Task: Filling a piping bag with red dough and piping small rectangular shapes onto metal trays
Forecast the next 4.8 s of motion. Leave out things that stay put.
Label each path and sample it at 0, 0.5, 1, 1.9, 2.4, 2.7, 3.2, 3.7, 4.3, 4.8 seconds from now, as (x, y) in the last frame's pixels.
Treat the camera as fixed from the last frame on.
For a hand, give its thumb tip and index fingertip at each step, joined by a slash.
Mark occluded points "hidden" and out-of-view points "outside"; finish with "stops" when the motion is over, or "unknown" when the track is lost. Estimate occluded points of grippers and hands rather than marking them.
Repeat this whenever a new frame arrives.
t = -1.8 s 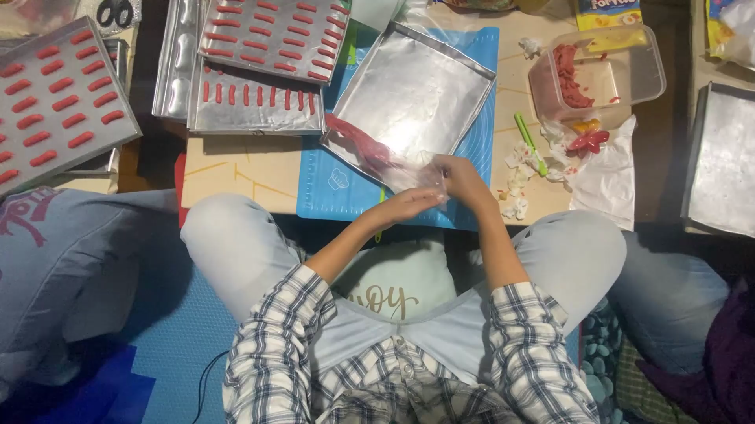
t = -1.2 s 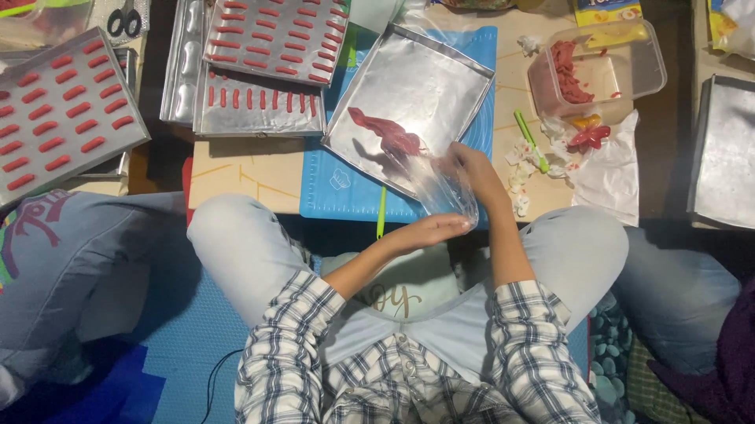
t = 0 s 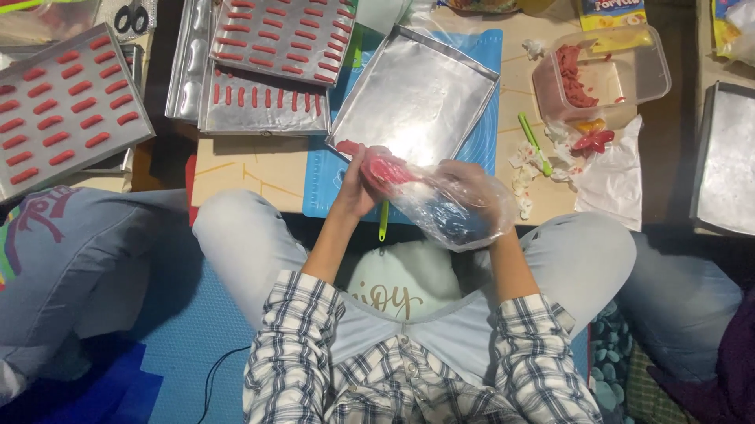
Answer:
clear piping bag with red dough: (415, 188) (426, 160) (411, 155) (400, 156) (405, 163) (404, 160) (412, 167) (424, 176) (432, 169) (430, 160)
red silicone spatula: (422, 180) (448, 178) (437, 185) hidden hidden hidden hidden hidden hidden hidden
left hand: (361, 143)/(388, 148) (396, 113)/(387, 113) (409, 182)/(402, 149) (401, 180)/(414, 163) (424, 189)/(436, 178) (430, 192)/(441, 177) (443, 204)/(455, 203) (466, 219)/(478, 217) (479, 221)/(491, 216) (462, 245)/(465, 213)
right hand: (436, 183)/(443, 178) (455, 191)/(459, 186) (443, 202)/(446, 200) (436, 192)/(444, 194) (444, 188)/(451, 189) (444, 186)/(446, 182) (451, 187)/(453, 177) (454, 182)/(462, 180) (459, 180)/(462, 177) (457, 182)/(467, 176)

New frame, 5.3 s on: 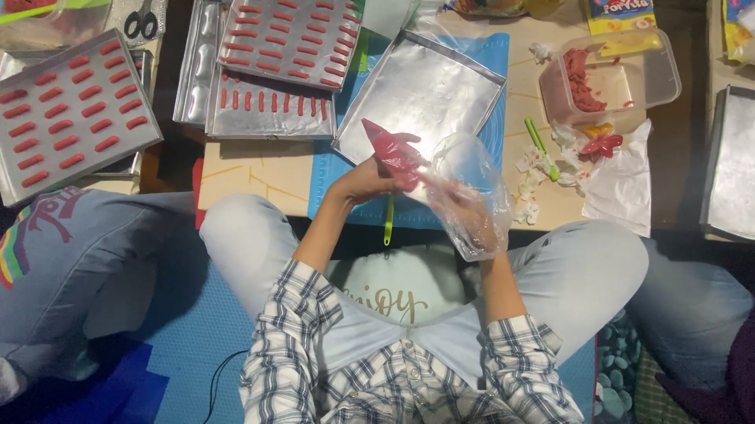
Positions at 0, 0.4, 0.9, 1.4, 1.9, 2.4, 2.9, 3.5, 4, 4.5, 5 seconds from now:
clear piping bag with red dough: (425, 179) (422, 185) (419, 182) (419, 180) (417, 181) (415, 175) (410, 171) (405, 150) (391, 132) (443, 99) (425, 158)
red silicone spatula: (429, 181) (425, 188) (422, 187) (427, 190) (432, 194) (432, 190) (443, 191) (449, 184) (435, 183) (477, 145) (452, 169)
left hand: (408, 192)/(416, 141) (408, 188)/(408, 151) (407, 183)/(401, 149) (380, 145)/(395, 147) (375, 138)/(391, 143) (370, 135)/(390, 142) (366, 133)/(380, 134) (403, 136)/(391, 124) (374, 133)/(375, 115) (429, 79)/(433, 82) (443, 183)/(450, 179)
right hand: (451, 186)/(438, 183) (459, 195)/(459, 200) (436, 190)/(433, 206) (448, 207)/(449, 213) (456, 212)/(452, 209) (450, 207)/(447, 196) (477, 210)/(479, 217) (465, 192)/(461, 198) (449, 199)/(447, 196) (502, 168)/(501, 166) (467, 176)/(469, 175)

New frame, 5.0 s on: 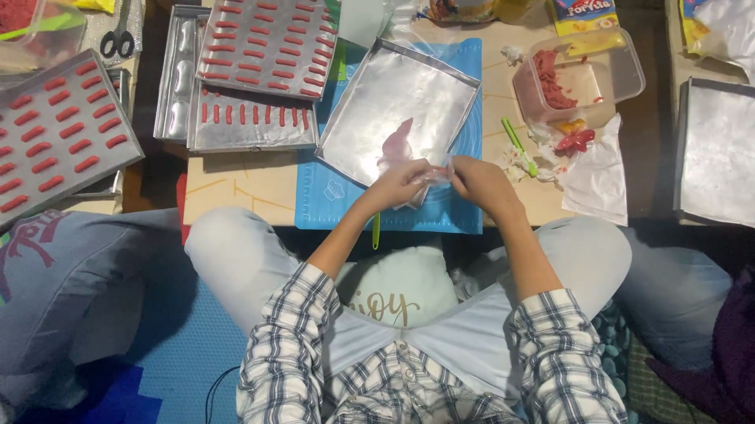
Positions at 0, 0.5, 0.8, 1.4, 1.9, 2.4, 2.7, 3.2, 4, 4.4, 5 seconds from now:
clear piping bag with red dough: (407, 159) (402, 173) (404, 177) (418, 167) (413, 183) (409, 194) (408, 200) (405, 205) (394, 194) (374, 195) (366, 188)
red silicone spatula: (434, 168) (420, 168) (424, 171) (440, 161) (430, 172) (421, 181) (418, 185) (418, 185) (411, 184) (387, 179) (394, 189)
left hand: (426, 182)/(433, 178) (446, 206)/(452, 202) (458, 217)/(468, 213) (492, 232)/(495, 234) (484, 249)/(485, 250) (489, 260)/(493, 259) (491, 263)/(497, 262) (491, 269)/(497, 267) (351, 163)/(390, 157) (327, 140)/(360, 147) (318, 133)/(346, 139)
right hand: (449, 175)/(451, 174) (450, 182)/(456, 183) (457, 179)/(454, 181) (465, 170)/(464, 165) (457, 177)/(456, 173) (451, 187)/(447, 179) (452, 192)/(443, 184) (442, 191)/(439, 183) (430, 190)/(428, 184) (419, 199)/(412, 185) (427, 201)/(425, 197)

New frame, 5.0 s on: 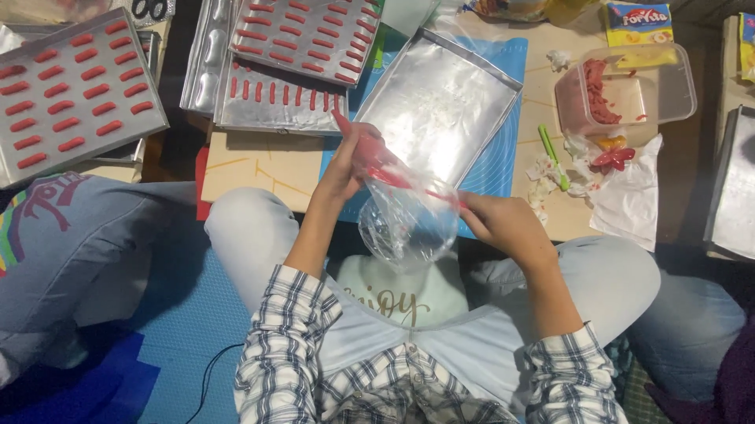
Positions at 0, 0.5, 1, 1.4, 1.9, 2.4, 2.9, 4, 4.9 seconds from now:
clear piping bag with red dough: (392, 186) (409, 174) (417, 180) (420, 174) (403, 149) (397, 148) (388, 149) (424, 157) (430, 176)
red silicone spatula: (422, 191) (453, 195) (454, 197) (455, 199) (433, 193) (436, 191) (418, 211) (448, 174) (442, 167)
left hand: (350, 124)/(377, 133) (385, 140)/(391, 144) (391, 168)/(398, 153) (406, 185)/(420, 171) (389, 131)/(396, 111) (376, 165)/(384, 138) (365, 165)/(366, 133) (409, 194)/(412, 157) (440, 219)/(465, 195)
right hand: (456, 208)/(453, 203) (478, 203)/(480, 207) (473, 204)/(483, 214) (466, 208)/(476, 217) (453, 203)/(460, 213) (452, 201)/(449, 199) (442, 219)/(435, 211) (466, 190)/(473, 192) (475, 189)/(470, 178)

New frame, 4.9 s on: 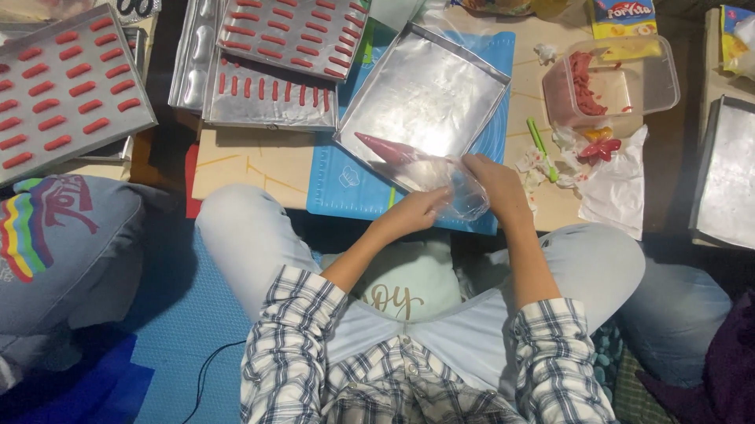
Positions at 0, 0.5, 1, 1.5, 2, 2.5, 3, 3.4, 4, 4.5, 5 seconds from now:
clear piping bag with red dough: (422, 168) (426, 173) (447, 165) (416, 175) (411, 149) (406, 138) (399, 148) (428, 154) (413, 160) (410, 155) (424, 167)
red silicone spatula: (434, 159) (436, 161) (464, 152) (431, 181) (444, 187) (443, 176) (420, 162) (449, 152) (443, 180) (421, 159) (437, 160)
left hand: (433, 211)/(457, 186) (448, 223)/(463, 207) (381, 165)/(392, 145) (351, 132)/(385, 136) (405, 125)/(391, 119) (391, 155)/(396, 137) (427, 175)/(441, 168) (428, 183)/(440, 171) (428, 196)/(438, 178) (443, 204)/(450, 199) (470, 238)/(473, 236)
right hand: (467, 180)/(462, 169) (469, 176)/(462, 164) (487, 143)/(487, 164) (455, 202)/(449, 181) (462, 191)/(465, 202) (460, 187)/(463, 192) (441, 183)/(446, 186) (465, 167)/(473, 172) (456, 187)/(459, 193) (457, 181)/(461, 179) (471, 173)/(475, 172)

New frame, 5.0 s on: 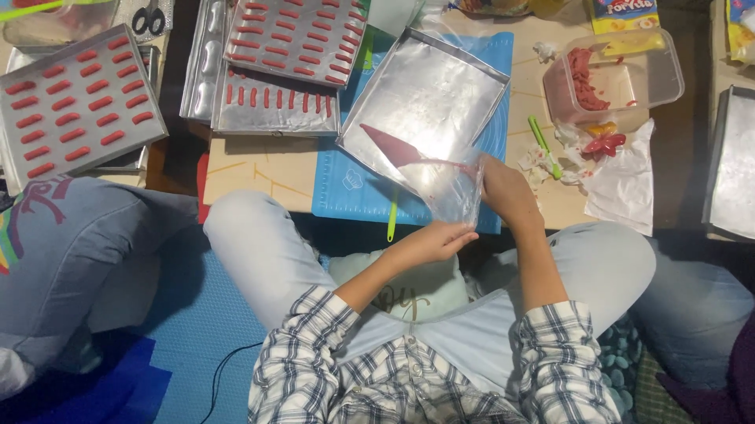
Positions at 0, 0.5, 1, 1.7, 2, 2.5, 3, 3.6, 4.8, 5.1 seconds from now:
clear piping bag with red dough: (425, 168) (435, 167) (431, 152) (429, 185) (424, 174) (380, 144) (421, 170) (433, 207) (462, 197) (487, 188)
red silicone spatula: (436, 161) (443, 155) (445, 146) (445, 172) (443, 168) (524, 152) (519, 155) stops
empty metal baking tray: (423, 113) (423, 113) (423, 113) (423, 113) (423, 113) (423, 113) (423, 113) (423, 113) (423, 121) (429, 149)
left hand: (472, 238)/(476, 236) (481, 242)/(486, 238) (460, 242)/(465, 235) (390, 128)/(422, 132) (389, 123)/(404, 123) (371, 138)/(356, 111) (426, 183)/(416, 157) (430, 203)/(426, 151) (394, 187)/(391, 179) (423, 225)/(440, 215)
right hand: (471, 173)/(475, 172) (483, 165)/(494, 163) (487, 168)/(472, 156) (469, 188)/(466, 168) (463, 184)/(463, 164) (537, 175)/(537, 168) (431, 202)/(452, 150) (414, 203)/(412, 186) (456, 193)/(446, 198) (462, 185)/(465, 186)

